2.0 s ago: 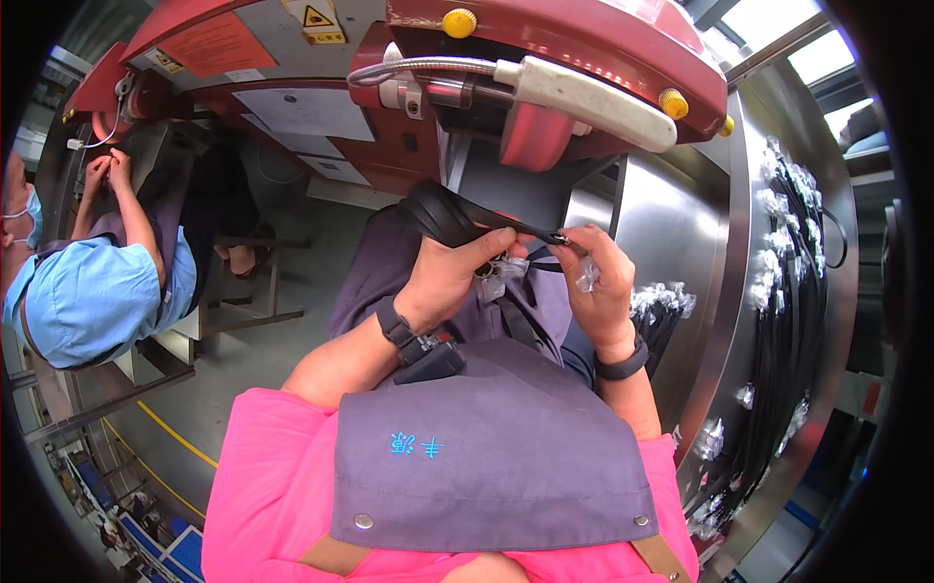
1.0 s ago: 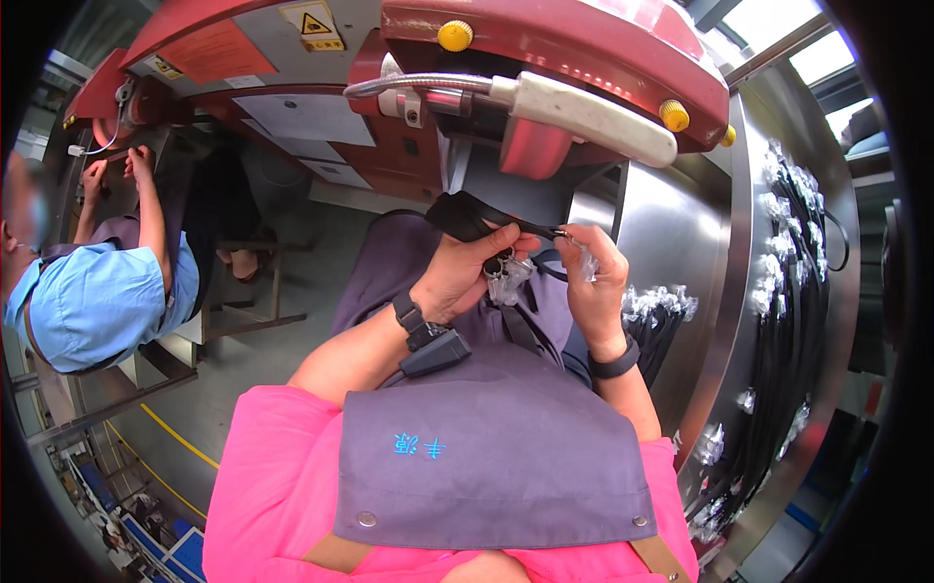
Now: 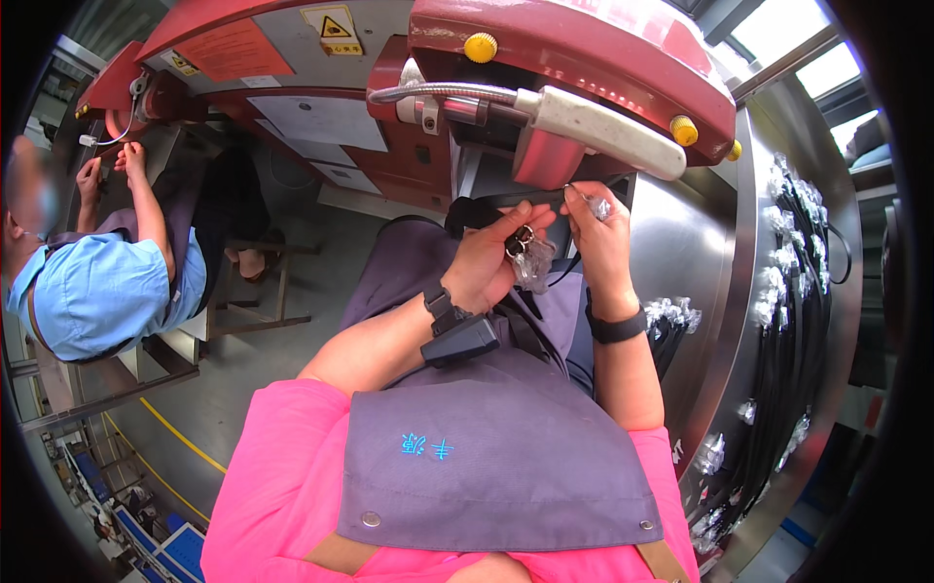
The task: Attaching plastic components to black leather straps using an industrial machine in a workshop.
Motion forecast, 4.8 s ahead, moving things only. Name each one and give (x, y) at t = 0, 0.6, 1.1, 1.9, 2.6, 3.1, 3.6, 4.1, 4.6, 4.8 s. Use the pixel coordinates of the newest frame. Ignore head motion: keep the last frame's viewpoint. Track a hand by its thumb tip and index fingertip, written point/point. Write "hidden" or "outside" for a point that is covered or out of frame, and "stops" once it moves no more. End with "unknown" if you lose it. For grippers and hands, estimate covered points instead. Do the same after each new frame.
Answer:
bundle of black leather straps with plastic-wrapped clasps: (489, 211) (497, 209) (487, 224) (487, 213) (496, 209) (489, 234) (485, 233) (491, 215) stops
left hand: (521, 204)/(535, 205) (535, 203)/(546, 203) (528, 231)/(537, 220) (523, 204)/(536, 204) (534, 202)/(546, 200) (538, 250)/(547, 239) (528, 242)/(536, 232) (524, 211)/(535, 209) (525, 203)/(538, 204) (524, 202)/(539, 204)
right hand: (569, 190)/(566, 190) (586, 193)/(582, 190) (578, 237)/(577, 228) (571, 192)/(567, 191) (583, 192)/(579, 188) (580, 260)/(589, 248) (575, 255)/(581, 240) (571, 203)/(574, 200) (568, 192)/(569, 189) (567, 191)/(568, 187)

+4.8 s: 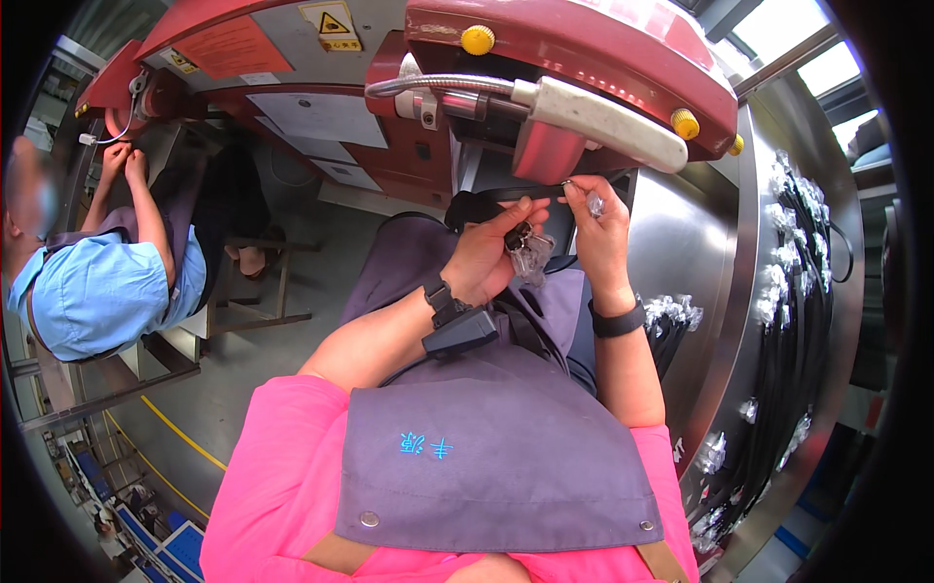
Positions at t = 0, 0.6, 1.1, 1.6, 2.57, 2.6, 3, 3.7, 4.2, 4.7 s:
bundle of black leather straps with plastic-wrapped clasps: (487, 207) (498, 220) (495, 223) (515, 248) (525, 273) (525, 273) (531, 277) (536, 283) (535, 275) (496, 239)
left hand: (523, 198)/(538, 200) (541, 230)/(551, 218) (524, 217)/(531, 231) (521, 233)/(529, 254) (536, 252)/(538, 262) (535, 252)/(537, 262) (540, 258)/(543, 271) (552, 268)/(554, 280) (539, 248)/(550, 266) (527, 242)/(531, 234)
right hand: (567, 186)/(568, 183) (593, 237)/(596, 221) (577, 249)/(577, 231) (580, 250)/(564, 243) (594, 284)/(602, 262) (587, 285)/(598, 261) (576, 274)/(590, 271) (630, 258)/(608, 277) (664, 260)/(636, 293) (545, 267)/(547, 256)

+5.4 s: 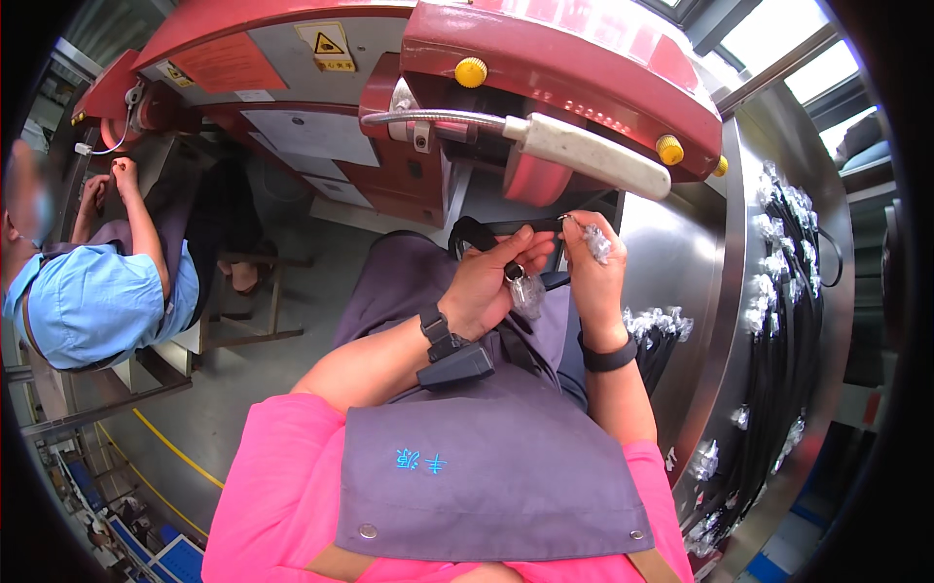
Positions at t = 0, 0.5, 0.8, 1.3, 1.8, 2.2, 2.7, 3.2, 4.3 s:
bundle of black leather straps with plastic-wrapped clasps: (489, 233) (488, 228) (487, 228) (489, 229) (501, 228) (488, 256) (493, 260) (489, 241) (485, 230)
right hand: (566, 222)/(564, 223) (564, 205)/(559, 207) (561, 204)/(558, 205) (562, 200)/(557, 202) (585, 220)/(580, 218) (571, 273)/(577, 264) (546, 300)/(534, 282) (560, 256)/(568, 248) (559, 206)/(557, 207)

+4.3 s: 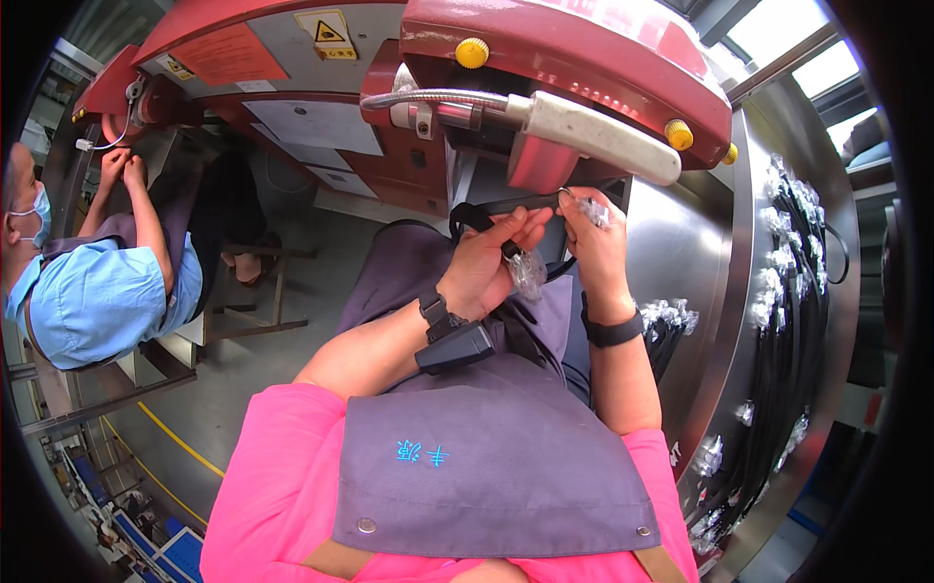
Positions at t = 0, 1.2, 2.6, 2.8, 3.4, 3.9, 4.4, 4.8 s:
bundle of black leather straps with plastic-wrapped clasps: (489, 219) (487, 249) (489, 216) (489, 215) (501, 232) (495, 237) (510, 252) (496, 273)
left hand: (517, 211)/(530, 212) (529, 261)/(540, 249) (518, 210)/(525, 212) (517, 208)/(524, 211) (524, 226)/(539, 232) (518, 250)/(520, 233) (537, 262)/(550, 263) (514, 249)/(524, 241)
right hand: (564, 195)/(562, 195) (575, 271)/(577, 261) (567, 198)/(565, 196) (566, 196)/(563, 193) (567, 245)/(561, 234) (577, 267)/(580, 252) (583, 245)/(602, 260) (589, 252)/(583, 241)

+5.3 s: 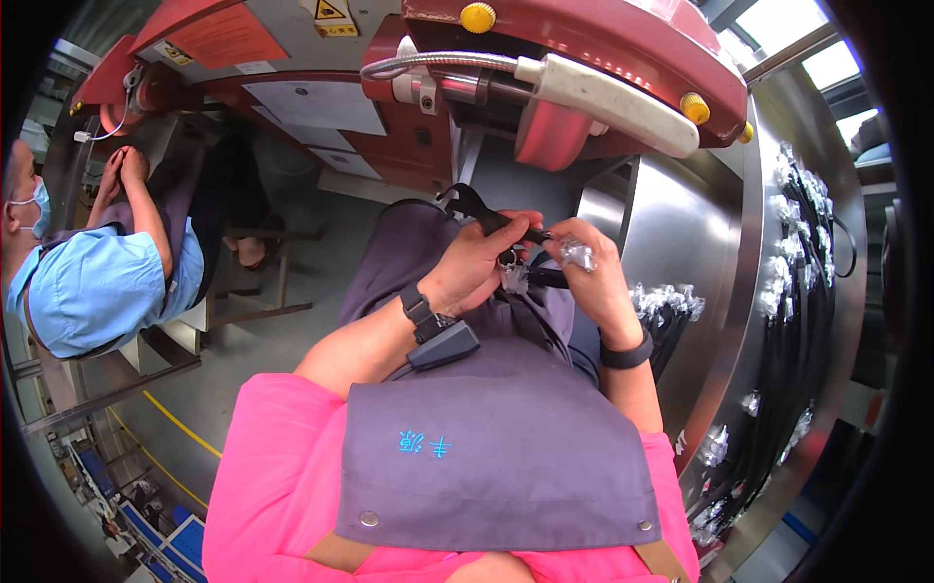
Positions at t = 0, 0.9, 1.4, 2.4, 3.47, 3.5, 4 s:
bundle of black leather straps with plastic-wrapped clasps: (492, 223) (496, 196) (495, 195) (504, 194) (496, 217) stops
left hand: (521, 224)/(535, 218) (526, 191)/(548, 192) (524, 188)/(543, 189) (544, 197)/(562, 196) (517, 216)/(537, 231) (516, 214)/(536, 231) (520, 219)/(527, 219)
right hand: (552, 247)/(556, 237) (579, 179)/(573, 184) (576, 170)/(570, 174) (600, 187)/(595, 185) (566, 248)/(572, 235) (565, 250)/(569, 236) (564, 265)/(558, 241)

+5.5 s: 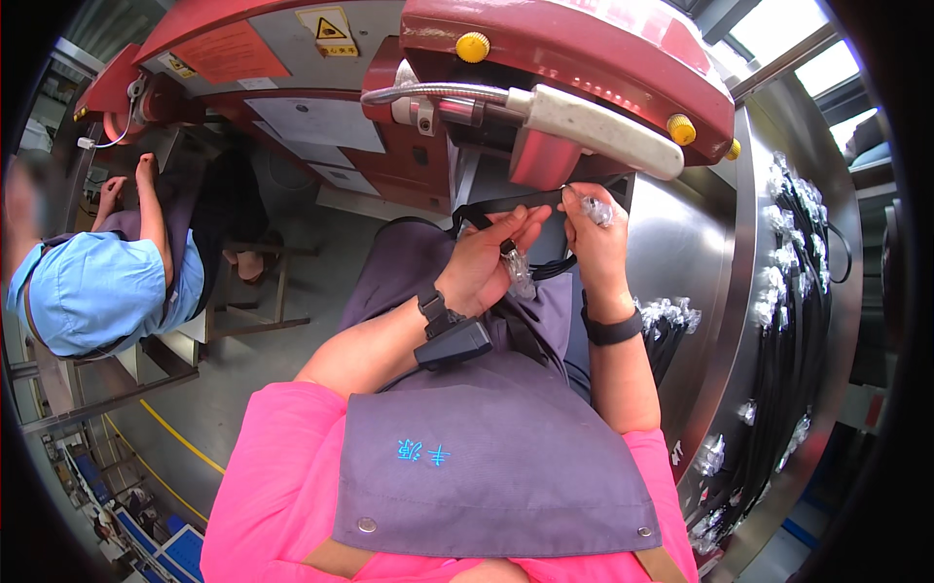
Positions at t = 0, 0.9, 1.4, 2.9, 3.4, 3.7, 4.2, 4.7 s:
bundle of black leather straps with plastic-wrapped clasps: (489, 213) (498, 210) (491, 219) (497, 213) (485, 225) (489, 231) (509, 252) (517, 284)
left hand: (520, 210)/(514, 222) (536, 208)/(535, 217) (534, 234)/(546, 218) (538, 218)/(550, 214) (509, 227)/(525, 215) (520, 232)/(520, 233) (537, 252)/(536, 254) (503, 230)/(520, 261)
right hand: (566, 191)/(565, 192) (587, 197)/(583, 193) (586, 240)/(587, 230) (593, 217)/(596, 210) (576, 260)/(573, 243) (582, 258)/(572, 247) (593, 235)/(594, 249) (643, 250)/(649, 250)

